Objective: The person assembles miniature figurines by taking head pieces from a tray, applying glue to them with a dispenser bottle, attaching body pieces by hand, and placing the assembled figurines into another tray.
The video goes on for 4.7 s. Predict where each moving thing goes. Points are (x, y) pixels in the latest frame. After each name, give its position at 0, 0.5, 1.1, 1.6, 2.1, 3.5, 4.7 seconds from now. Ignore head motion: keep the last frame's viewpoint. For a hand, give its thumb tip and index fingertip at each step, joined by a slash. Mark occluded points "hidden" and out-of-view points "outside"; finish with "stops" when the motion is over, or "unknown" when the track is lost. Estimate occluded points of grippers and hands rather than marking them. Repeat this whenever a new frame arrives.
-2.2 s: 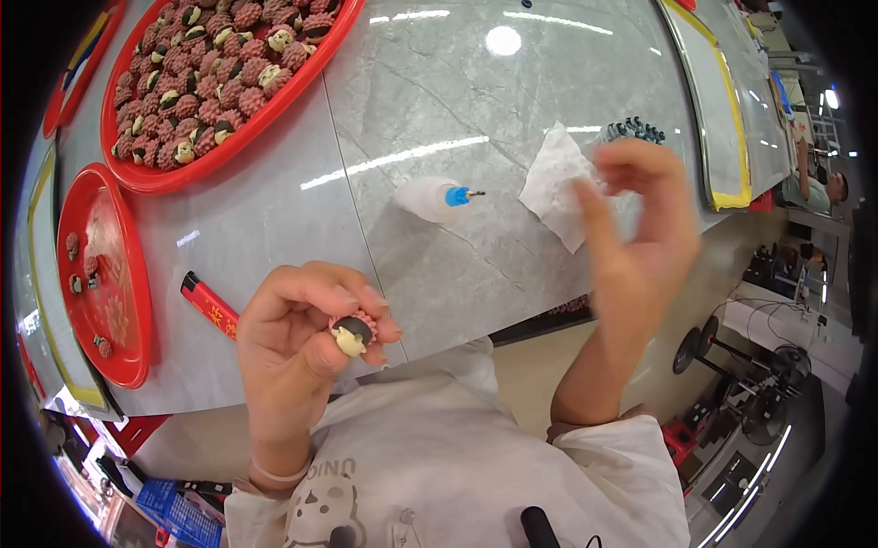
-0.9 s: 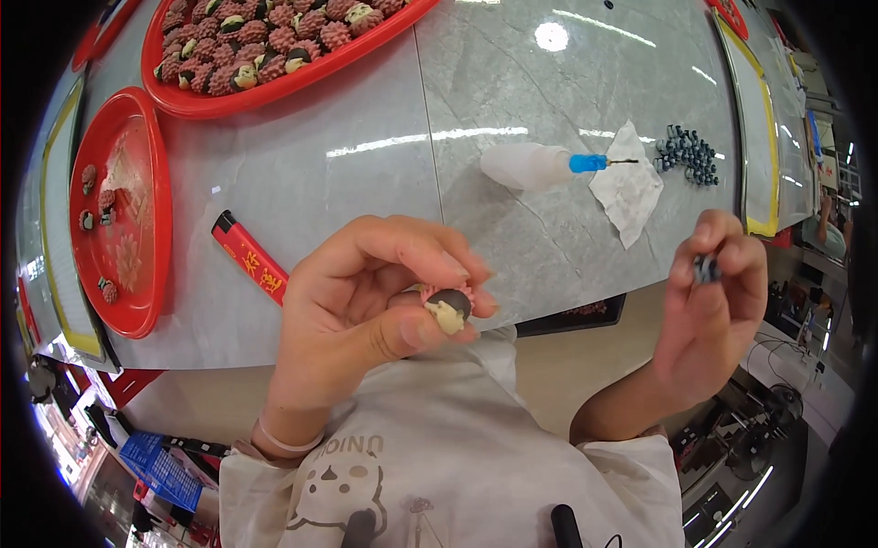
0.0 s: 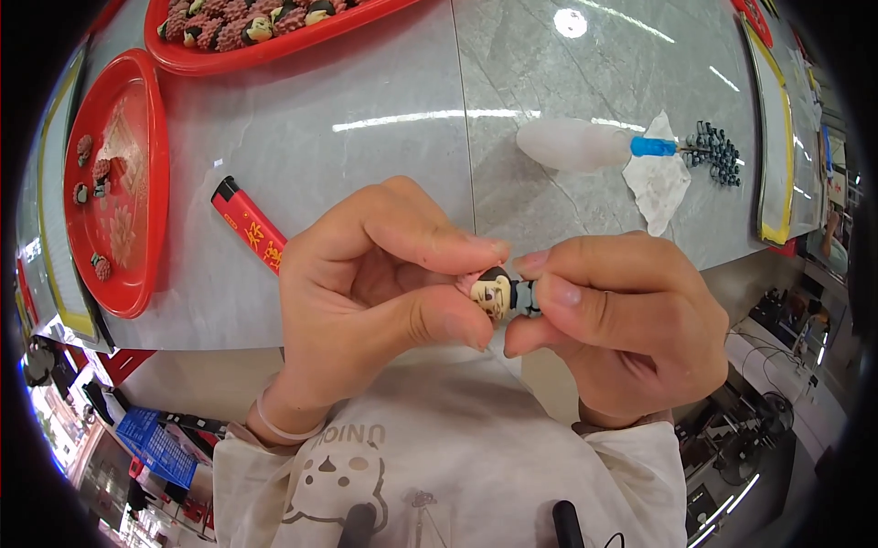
translucent glue bottle with blue needle tip: (584, 145) (584, 145) (584, 145) (592, 169) (712, 283) (674, 173) (586, 153)
pink-haired figurine head: (490, 293) (99, 199) (88, 185) (82, 174) stops
small blue-grey figurine body: (525, 297) (94, 233) (88, 205) (84, 185) stops
pink-haired figurine head: hidden hidden hidden (441, 305) (474, 269) (462, 269) (479, 277)
left hand: (481, 360)/(451, 254) (54, 286)/(56, 163) (176, 25)/(178, 9) (494, 377)/(465, 311) (477, 321)/(472, 240) (473, 301)/(460, 225) (492, 326)/(468, 226)
right hand: (497, 347)/(557, 305) (571, 448)/(599, 331) (653, 265)/(657, 245) (567, 204)/(589, 133) (718, 339)/(717, 223) (659, 222)/(714, 174) (609, 338)/(616, 282)

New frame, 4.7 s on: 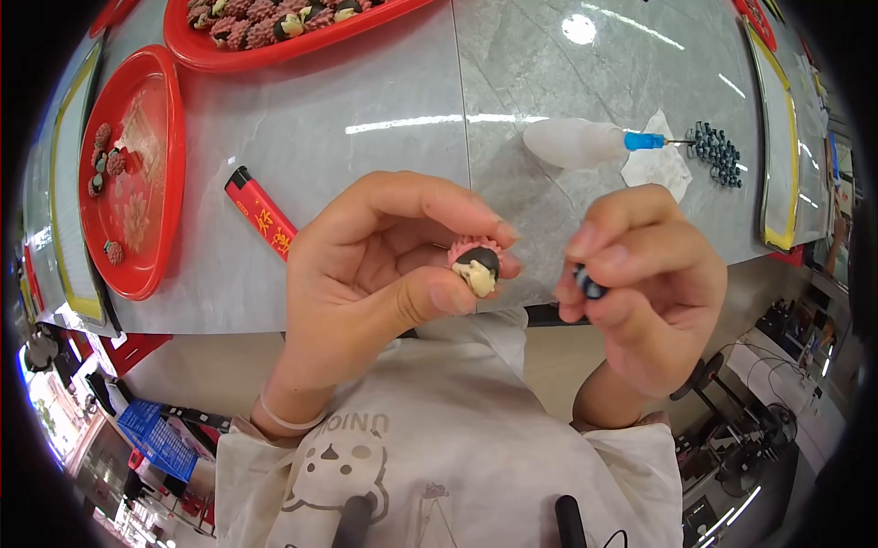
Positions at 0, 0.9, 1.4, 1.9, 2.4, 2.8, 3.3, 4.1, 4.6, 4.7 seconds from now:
translucent glue bottle with blue needle tip: (583, 142) (583, 142) (583, 142) (583, 142) (583, 142) (626, 197) (683, 258) (666, 346) (628, 126) (602, 114)
pink-haired figurine head: (476, 264) (492, 272) (179, 194) (133, 81) stops
small blue-grey figurine body: (589, 281) (524, 278) (189, 222) (139, 91) stops
pink-haired figurine head: hidden hidden hidden hidden (225, 60) (437, 284) (477, 255) (483, 266) (480, 260) (477, 261)
left hand: (478, 295)/(463, 210) (489, 331)/(472, 233) (146, 267)/(120, 166) (274, 68)/(311, 21) (247, 92)/(235, 57) (458, 349)/(431, 251) (479, 287)/(477, 204) (477, 294)/(476, 213) (476, 273)/(466, 215) (479, 274)/(461, 217)
right hand: (598, 320)/(604, 265) (511, 282)/(554, 273) (526, 436)/(542, 292) (625, 290)/(621, 257) (654, 196)/(662, 161) (612, 231)/(612, 153) (735, 336)/(720, 213) (658, 442)/(739, 308) (616, 161)/(676, 114) (578, 142)/(633, 85)

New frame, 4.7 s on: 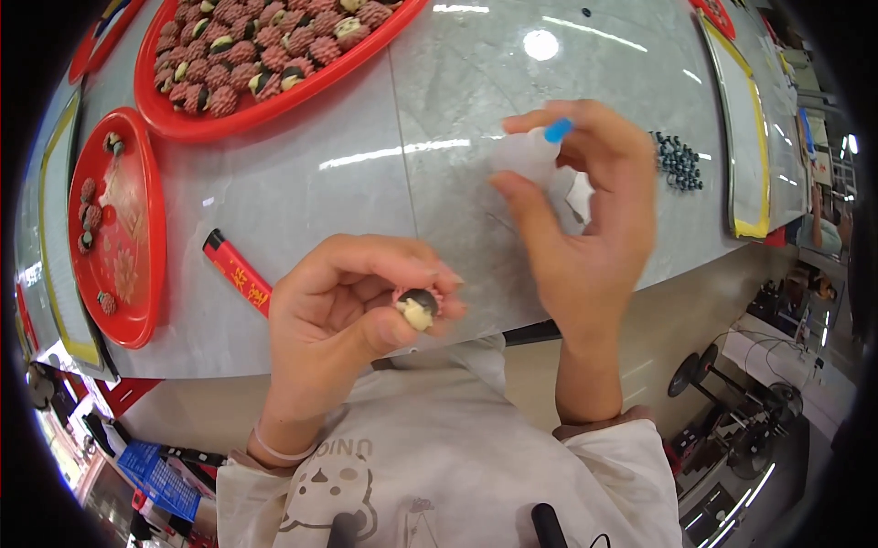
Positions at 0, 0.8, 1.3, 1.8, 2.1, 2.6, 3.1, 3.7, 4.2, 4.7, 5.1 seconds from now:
translucent glue bottle with blue needle tip: (527, 153) (516, 159) (516, 159) (516, 159) (516, 159) (516, 159) (516, 159) (516, 159) (576, 205) (612, 293) (580, 306)
pink-haired figurine head: (417, 307) (422, 301) (443, 302) (446, 309) (451, 316) (403, 312) hidden hidden (98, 215) stops
small blue-grey figurine body: hidden (705, 210) (602, 296) (501, 305) (500, 313) (439, 330) hidden hidden (100, 224) stops
pink-haired figurine head: hidden hidden hidden hidden hidden hidden hidden hidden (369, 305) (404, 304) (393, 298)
left hand: (414, 321)/(404, 266) (411, 329)/(418, 270) (424, 339)/(419, 262) (426, 348)/(419, 265) (428, 358)/(419, 275) (366, 380)/(376, 272) (169, 17)/outside outside (374, 340)/(367, 268) (384, 326)/(407, 257) (376, 308)/(398, 254)
right hand: (518, 177)/(564, 114) (710, 214)/(725, 192) (613, 328)/(615, 279) (468, 353)/(507, 305) (458, 365)/(497, 317) (435, 423)/(447, 332) (567, 337)/(562, 285) (622, 216)/(629, 186) (574, 235)/(571, 162) (676, 358)/(650, 230) (617, 386)/(635, 242)

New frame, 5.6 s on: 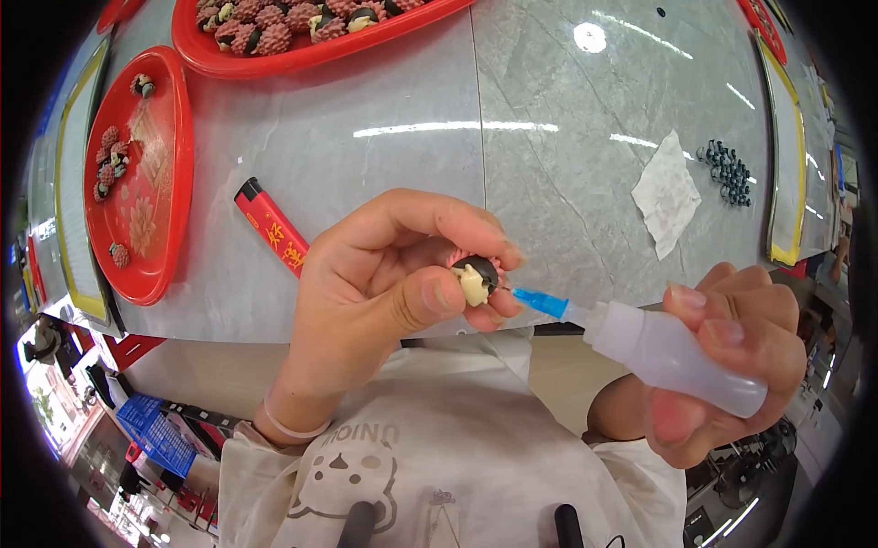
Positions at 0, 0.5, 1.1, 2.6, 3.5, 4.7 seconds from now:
translucent glue bottle with blue needle tip: (668, 356) (708, 226) (598, 169) stops
pink-haired figurine head: (475, 277) (483, 279) (478, 282) (505, 295) (496, 299) (491, 274)
small blue-grey figurine body: hidden hidden hidden (552, 318) (526, 304) (468, 311)
left hand: (467, 290)/(472, 233) (460, 292)/(481, 231) (465, 297)/(468, 239) (499, 310)/(491, 241) (497, 316)/(483, 245) (468, 346)/(464, 198)
right hand: (611, 464)/(691, 326) (704, 278)/(738, 221) (723, 186)/(736, 168) (544, 340)/(588, 299) (514, 323)/(552, 309) (562, 272)/(591, 265)

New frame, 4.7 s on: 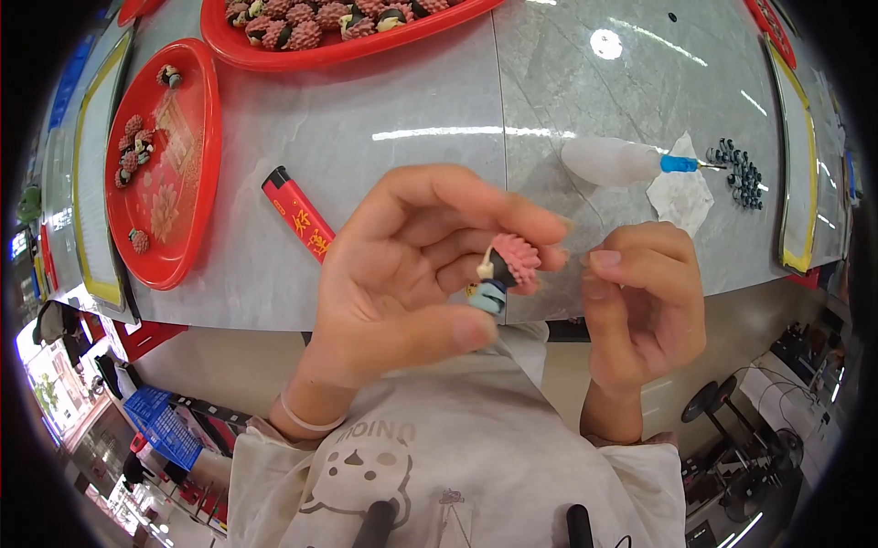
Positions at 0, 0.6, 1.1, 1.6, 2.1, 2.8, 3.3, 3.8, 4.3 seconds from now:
translucent glue bottle with blue needle tip: (617, 160) (617, 160) (617, 160) (617, 160) (617, 160) (617, 160) (617, 160) (725, 244) (719, 283)
pink-haired figurine head: (510, 260) (541, 299) (540, 299) hidden hidden hidden hidden hidden hidden
small blue-grey figurine body: (488, 296) (533, 325) (534, 312) hidden hidden hidden hidden hidden hidden
pink-haired figurine head: hidden hidden hidden hidden hidden hidden (301, 218) (476, 250) (507, 259)
left hand: (488, 328)/(485, 190) (530, 340)/(551, 272) (538, 324)/(554, 287) (146, 178)/(113, 139) (175, 163)/(170, 112) outside (310, 264)/(293, 97) (453, 279)/(479, 203) (496, 272)/(510, 210)
right hand: (578, 267)/(605, 257) (593, 270)/(596, 254) (587, 262)/(596, 238) (599, 267)/(600, 257) (598, 265)/(600, 254) (588, 267)/(595, 253) (637, 205)/(668, 170) (734, 292)/(735, 201) (769, 380)/(761, 221)

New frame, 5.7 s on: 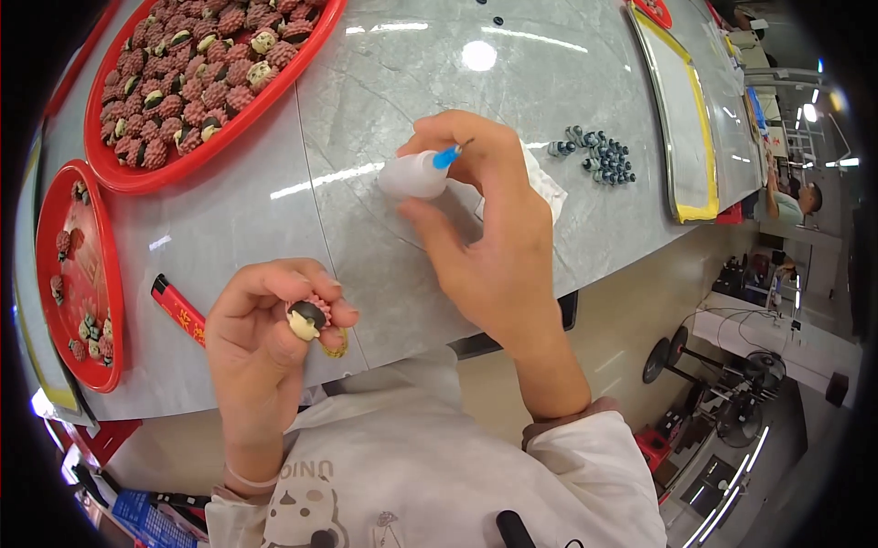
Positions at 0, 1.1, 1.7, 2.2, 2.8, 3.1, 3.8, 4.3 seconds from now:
pink-haired figurine head: (307, 318) (345, 330) (349, 335) (349, 333) (239, 354) (55, 295) hidden hidden
small blue-grey figurine body: hidden (443, 332) (391, 333) (375, 332) (254, 373) hidden hidden hidden
left hand: (287, 335)/(305, 283) (332, 350)/(333, 280) (342, 358)/(341, 289) (359, 374)/(338, 306) (259, 385)/(214, 307) (55, 287)/(46, 262) (140, 58)/(140, 42) (96, 229)/(128, 177)
right hand: (428, 200)/(450, 134) (464, 350)/(479, 300) (406, 337)/(402, 328) (379, 334)/(389, 328) (409, 412)/(400, 333) (463, 345)/(448, 282) (446, 307)/(435, 296) (497, 196)/(508, 149)

